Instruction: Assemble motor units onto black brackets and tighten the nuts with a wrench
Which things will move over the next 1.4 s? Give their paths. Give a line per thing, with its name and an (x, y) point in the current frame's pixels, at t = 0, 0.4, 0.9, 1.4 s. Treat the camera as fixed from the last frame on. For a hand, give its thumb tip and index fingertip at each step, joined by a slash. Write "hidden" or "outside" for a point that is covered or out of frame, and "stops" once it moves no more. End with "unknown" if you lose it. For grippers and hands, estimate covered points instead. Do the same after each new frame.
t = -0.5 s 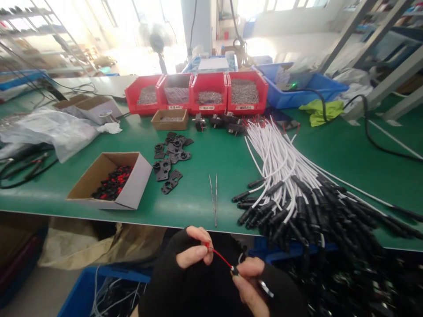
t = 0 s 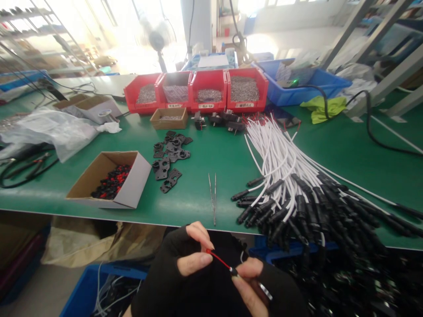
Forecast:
white cable with black connector and red leads: (234, 271) (229, 267) (224, 265) (226, 269)
left hand: (214, 256)/(210, 255) (227, 268)/(228, 266) (216, 252)/(216, 269) (217, 261)/(220, 265)

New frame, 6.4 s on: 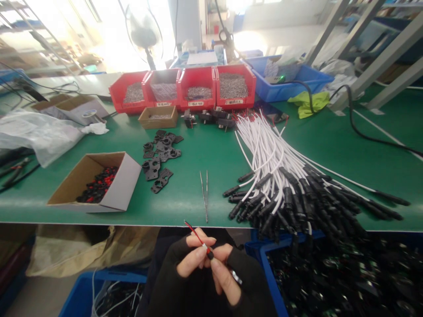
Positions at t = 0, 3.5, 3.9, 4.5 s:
white cable with black connector and red leads: (210, 254) hidden hidden (241, 270)
black motor unit: (189, 119) (204, 127) (202, 194) (198, 218)
left hand: (205, 246)/(207, 246) (197, 129)/(198, 128) (185, 193)/(206, 192) (215, 252)/(222, 228)

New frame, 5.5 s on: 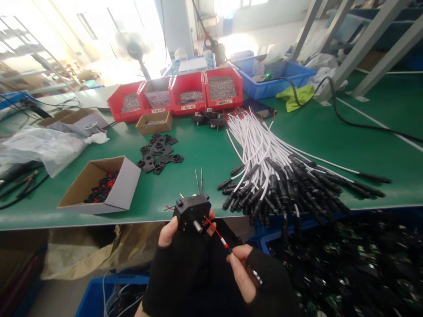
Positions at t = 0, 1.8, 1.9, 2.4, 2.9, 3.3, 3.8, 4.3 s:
black motor unit: (193, 213) (202, 234) (206, 239) (205, 240) (208, 242) (211, 244) (211, 242) (212, 246)
left hand: (179, 217)/(195, 208) (194, 240)/(205, 216) (195, 242)/(207, 219) (194, 243)/(206, 223) unknown
right hand: (229, 253)/(229, 260) (239, 255)/(230, 254) (235, 256)/(229, 252) (219, 251)/(222, 243) (227, 238)/(211, 225) (218, 244)/(216, 230) (218, 245)/(216, 232) (217, 244)/(218, 243)

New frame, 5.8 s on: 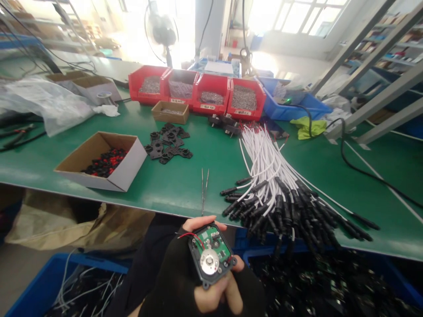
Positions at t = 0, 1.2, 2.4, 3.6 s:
white cable with black connector and red leads: hidden (197, 253) (200, 243) (199, 246)
black motor unit: (211, 254) (190, 230) (187, 228) (186, 233)
left hand: (222, 271)/(213, 221) (195, 230)/(205, 224) (202, 229)/(190, 213) (198, 233)/(191, 216)

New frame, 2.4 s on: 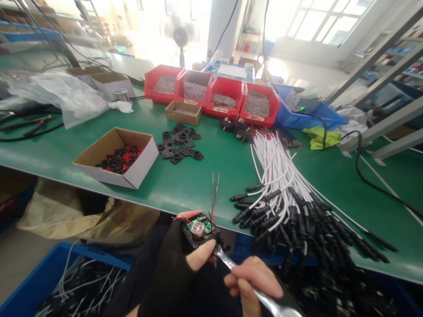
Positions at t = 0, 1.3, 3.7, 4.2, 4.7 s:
white cable with black connector and red leads: (213, 249) (213, 252) (211, 262) stops
silver open-end wrench: (256, 290) hidden hidden (265, 266) hidden
left hand: (217, 235)/(202, 216) (214, 239)/(204, 220) (213, 242)/(216, 226) (205, 235)/(218, 229) (210, 238)/(211, 225)

